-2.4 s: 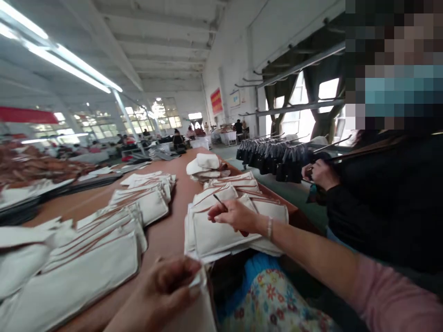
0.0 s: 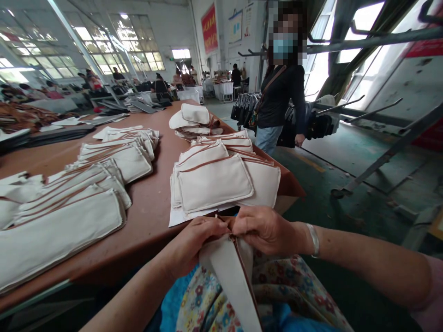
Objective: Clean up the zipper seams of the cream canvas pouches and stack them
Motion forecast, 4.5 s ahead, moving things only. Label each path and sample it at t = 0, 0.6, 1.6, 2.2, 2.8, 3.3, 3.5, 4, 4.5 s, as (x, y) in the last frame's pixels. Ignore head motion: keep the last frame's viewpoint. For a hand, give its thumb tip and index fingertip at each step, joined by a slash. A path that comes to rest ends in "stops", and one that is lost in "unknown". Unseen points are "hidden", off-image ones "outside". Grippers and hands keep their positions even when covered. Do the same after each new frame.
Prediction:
cream canvas pouch with brown trim: (232, 275) (236, 272) (243, 283) (211, 294) (215, 275) (229, 281) (229, 280) (230, 274) (230, 280)
thread snips with red handle: hidden (252, 207) (247, 221) (237, 207) (247, 217) (235, 221) (235, 218) (235, 216) hidden
left hand: (230, 228)/(229, 239) (236, 238)/(229, 251) (244, 253)/(226, 265) (231, 255)/(215, 265) (201, 274)/(202, 259) (225, 255)/(222, 254) (225, 248)/(225, 252) (223, 238)/(221, 249) (233, 233)/(229, 249)
right hand: (242, 234)/(235, 238) (243, 219)/(242, 229) (244, 248)/(246, 251) (227, 249)/(213, 220) (244, 236)/(237, 228) (229, 254)/(229, 240) (225, 252)/(229, 236) (231, 235)/(230, 236) (238, 246)/(235, 244)

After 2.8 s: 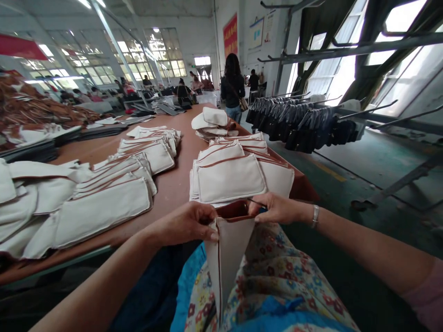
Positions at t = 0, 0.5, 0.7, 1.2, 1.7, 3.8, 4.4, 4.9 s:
cream canvas pouch with brown trim: (227, 256) (239, 263) (239, 262) (240, 259) (239, 263) hidden (203, 121) (203, 121)
cream canvas pouch with brown trim: (230, 179) (230, 179) (230, 179) (230, 179) (230, 179) (230, 179) (235, 185) (224, 210)
thread snips with red handle: (260, 207) (249, 207) (249, 205) (248, 205) hidden hidden (262, 150) (233, 159)
left hand: (221, 241)/(220, 233) (240, 231)/(237, 233) (240, 227)/(239, 232) (237, 222)/(235, 231) (247, 216)/(242, 231) (194, 185)/(192, 175) (249, 171)/(245, 170) (217, 212)/(223, 210)
right hand: (256, 222)/(250, 216) (243, 232)/(243, 223) (240, 230)/(243, 220) (245, 221)/(243, 221) (250, 229)/(248, 228) unknown

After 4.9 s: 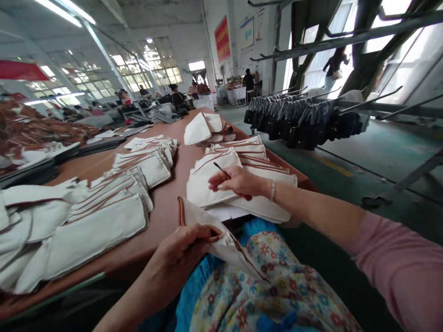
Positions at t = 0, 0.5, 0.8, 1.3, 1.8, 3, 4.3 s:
cream canvas pouch with brown trim: (218, 240) (231, 320) (241, 300) (242, 288) (242, 284) (244, 294) (244, 291)
thread snips with red handle: (227, 175) (238, 244) (246, 230) (250, 221) (248, 219) (251, 253) (248, 222)
left hand: (209, 247)/(217, 242) (211, 283)/(219, 288) (218, 264)/(230, 263) (240, 252)/(237, 254) (242, 249)/(238, 254) (241, 257)/(233, 257) (243, 252)/(241, 259)
right hand: (223, 193)/(214, 188) (230, 292)/(210, 260) (236, 272)/(235, 251) (243, 251)/(241, 251) (242, 240)/(246, 242) (258, 251)/(273, 282) (244, 248)/(238, 239)

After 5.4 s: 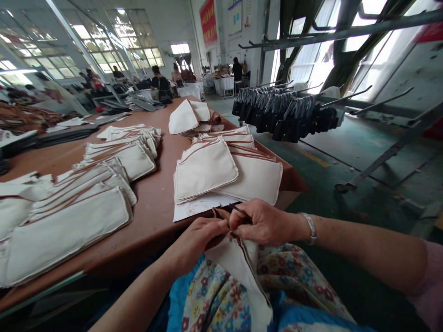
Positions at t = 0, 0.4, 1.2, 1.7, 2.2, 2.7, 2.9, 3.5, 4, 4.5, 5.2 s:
cream canvas pouch with brown trim: (240, 267) (243, 272) (246, 269) (237, 255) (238, 259) (214, 278) (220, 269) (219, 267) (218, 268) (216, 269) (228, 268)
thread snips with red handle: (242, 216) (248, 253) (246, 215) (241, 184) (260, 183) (228, 209) (232, 209) (232, 215) (231, 229) (233, 202) (229, 211)
left hand: (228, 226)/(230, 244) (236, 231)/(228, 250) (237, 237)/(223, 250) (227, 215)/(221, 229) (197, 268)/(188, 270) (202, 230)/(199, 241) (215, 246)/(211, 239) (224, 234)/(222, 238) (223, 232)/(222, 236) (223, 234)/(223, 239) (218, 233)/(218, 245)
right hand: (238, 234)/(236, 235) (241, 241)/(241, 242) (241, 240)/(249, 239) (230, 224)/(218, 198) (254, 208)/(249, 196) (218, 251)/(226, 236) (229, 240)/(232, 226) (227, 223)/(228, 226) (229, 232)/(224, 230) (230, 220)/(227, 223) (223, 233)/(224, 231)

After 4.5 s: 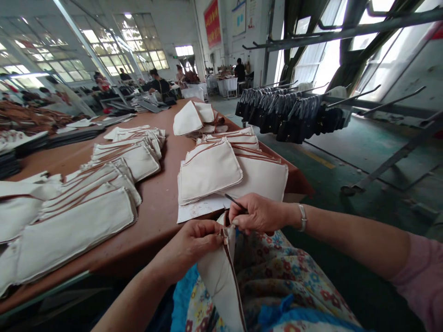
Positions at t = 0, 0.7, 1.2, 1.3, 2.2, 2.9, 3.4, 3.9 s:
cream canvas pouch with brown trim: (221, 274) (233, 273) (237, 273) (238, 273) (228, 284) (237, 280) (190, 253) hidden
thread snips with red handle: (238, 205) (235, 214) (236, 214) (236, 215) hidden (245, 227) (212, 184) hidden
left hand: (228, 238)/(228, 243) (224, 236)/(223, 249) (220, 232)/(220, 241) (221, 231)/(221, 241) (234, 235)/(225, 249) (232, 242)/(226, 254) (178, 232)/(181, 240) (167, 199)/(157, 185)
right hand: (235, 223)/(232, 226) (229, 236)/(229, 234) (235, 240)/(236, 237) (235, 240)/(235, 237) (244, 249)/(234, 246) (236, 246)/(244, 246) (195, 240)/(195, 212) unknown

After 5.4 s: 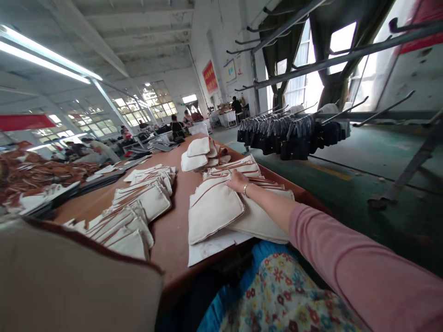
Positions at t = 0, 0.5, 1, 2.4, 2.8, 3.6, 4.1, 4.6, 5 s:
cream canvas pouch with brown trim: hidden (245, 308) (255, 318) (265, 321) (264, 326) (265, 321) (267, 324) (269, 317) outside
thread snips with red handle: hidden (241, 243) (249, 276) (258, 251) (264, 261) (270, 259) (268, 263) (273, 259) (257, 238)
right hand: (227, 181)/(232, 174) (237, 279)/(225, 265) (249, 282)/(252, 284) (255, 283)/(257, 280) (258, 285)/(258, 289) (264, 277)/(268, 290) (264, 301)/(275, 300) (267, 291)/(278, 294) (250, 273)/(241, 257)

